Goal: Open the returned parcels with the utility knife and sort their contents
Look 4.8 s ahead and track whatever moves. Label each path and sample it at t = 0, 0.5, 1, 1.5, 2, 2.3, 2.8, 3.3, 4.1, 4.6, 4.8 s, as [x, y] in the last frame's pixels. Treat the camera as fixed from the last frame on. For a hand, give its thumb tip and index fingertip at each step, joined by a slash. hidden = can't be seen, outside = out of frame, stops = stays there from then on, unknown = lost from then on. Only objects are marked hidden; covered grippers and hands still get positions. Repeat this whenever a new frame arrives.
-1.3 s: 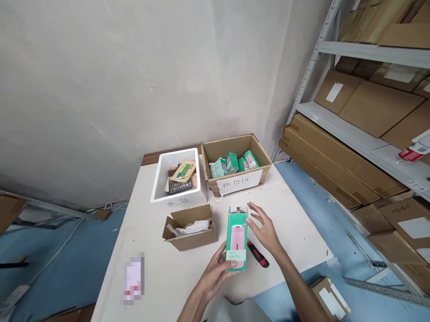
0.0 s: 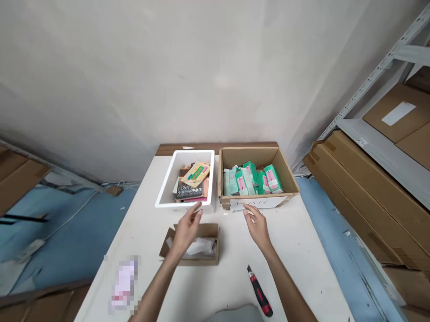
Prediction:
open small carton with white packing paper: [193, 245] [195, 248] [204, 285] outside hidden outside hidden hidden hidden hidden hidden
left hand: [202, 211]/[201, 203] [164, 244]/[171, 240] [176, 283]/[186, 273] outside unknown
right hand: [244, 211]/[240, 205] [220, 249]/[217, 242] outside/[225, 305] outside unknown

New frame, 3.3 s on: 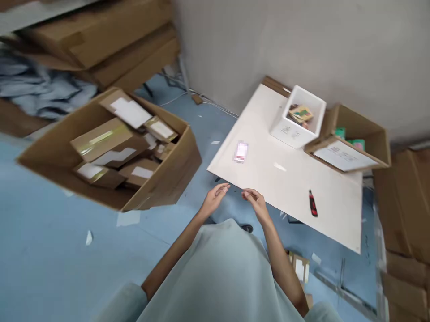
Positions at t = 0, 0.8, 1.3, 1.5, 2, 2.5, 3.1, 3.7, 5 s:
medium parcel with yellow tape: [104, 143] [104, 143] [104, 143] [103, 145] [107, 150] [141, 137] [260, 159] [276, 170] [276, 170]
small taped parcel: [126, 108] [126, 108] [126, 108] [126, 108] [126, 108] [126, 108] [126, 108] [126, 108] [115, 109]
left hand: [227, 188]/[229, 185] [104, 169]/[111, 171] [82, 159]/[72, 166] [87, 158]/[78, 163] [69, 162]/[75, 163] [74, 148]/[91, 152] [251, 169]/[244, 163] [221, 165]/[222, 162] [105, 113]/[89, 108]
right hand: [244, 193]/[242, 191] [139, 150]/[147, 154] [119, 139]/[130, 138] [116, 139]/[129, 137] [106, 131]/[121, 130] [147, 106]/[158, 107] [291, 138]/[288, 138] [242, 146]/[241, 143] [118, 114]/[124, 112]

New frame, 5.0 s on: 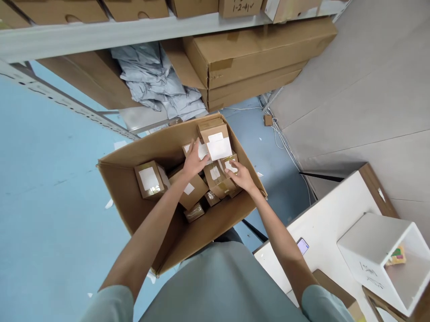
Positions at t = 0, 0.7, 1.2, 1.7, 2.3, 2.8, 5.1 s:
small taped parcel: [216, 140] [206, 147] [218, 176] [294, 248] [324, 294] [338, 312] [338, 312]
left hand: [211, 153]/[198, 136] [204, 158]/[198, 149] [206, 201]/[207, 194] [292, 296]/[280, 246] [315, 321]/[319, 299] [324, 317]/[318, 304] [214, 193]/[209, 187]
right hand: [224, 169]/[226, 160] [218, 147]/[224, 135] [228, 179]/[230, 172] [336, 292]/[331, 273] outside/[327, 320] [329, 318]/[324, 305] unknown

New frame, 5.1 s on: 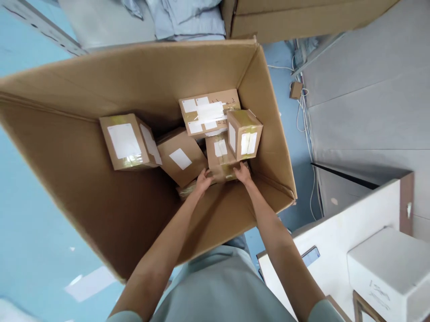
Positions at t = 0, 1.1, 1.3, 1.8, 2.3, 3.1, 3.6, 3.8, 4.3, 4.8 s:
long parcel with clear tape and white labels: [222, 174] outside outside outside outside outside outside outside outside outside
left hand: [217, 175]/[210, 165] outside outside outside outside/[339, 309] outside/[356, 320] outside outside outside/[336, 305] outside/[305, 307]

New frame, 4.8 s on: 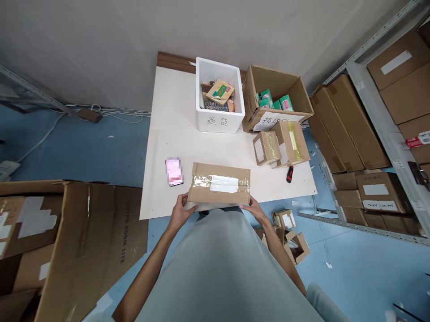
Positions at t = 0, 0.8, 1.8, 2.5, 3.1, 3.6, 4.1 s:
long parcel with clear tape and white labels: [220, 185] [224, 172] [217, 186] [217, 183] [219, 189] [217, 186] [218, 181]
left hand: [198, 204]/[190, 194] [198, 183]/[194, 178] [187, 194]/[182, 186] [187, 203]/[184, 193] [191, 194]/[192, 188] [185, 190]/[189, 188] [190, 199]/[191, 196]
right hand: [240, 203]/[239, 193] [249, 179]/[245, 178] [254, 190]/[254, 181] [244, 198]/[244, 189] [249, 191]/[246, 185] [250, 187]/[243, 186] [246, 192]/[241, 192]

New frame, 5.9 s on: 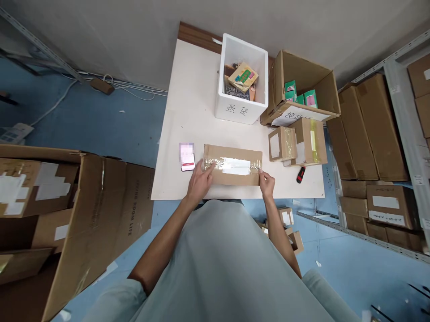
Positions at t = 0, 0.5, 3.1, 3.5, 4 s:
long parcel with clear tape and white labels: [232, 166] [213, 162] [244, 163] [240, 164] [241, 172]
red and black utility knife: [301, 174] [301, 174] [303, 167] [300, 176] [283, 171]
left hand: [210, 173]/[215, 162] [180, 171]/[185, 158] [276, 155]/[268, 149] [236, 153]/[226, 145] [217, 169]/[213, 166]
right hand: [260, 169]/[254, 174] [215, 166]/[220, 164] [299, 166]/[302, 164] [299, 174]/[301, 172] [283, 172]/[279, 167]

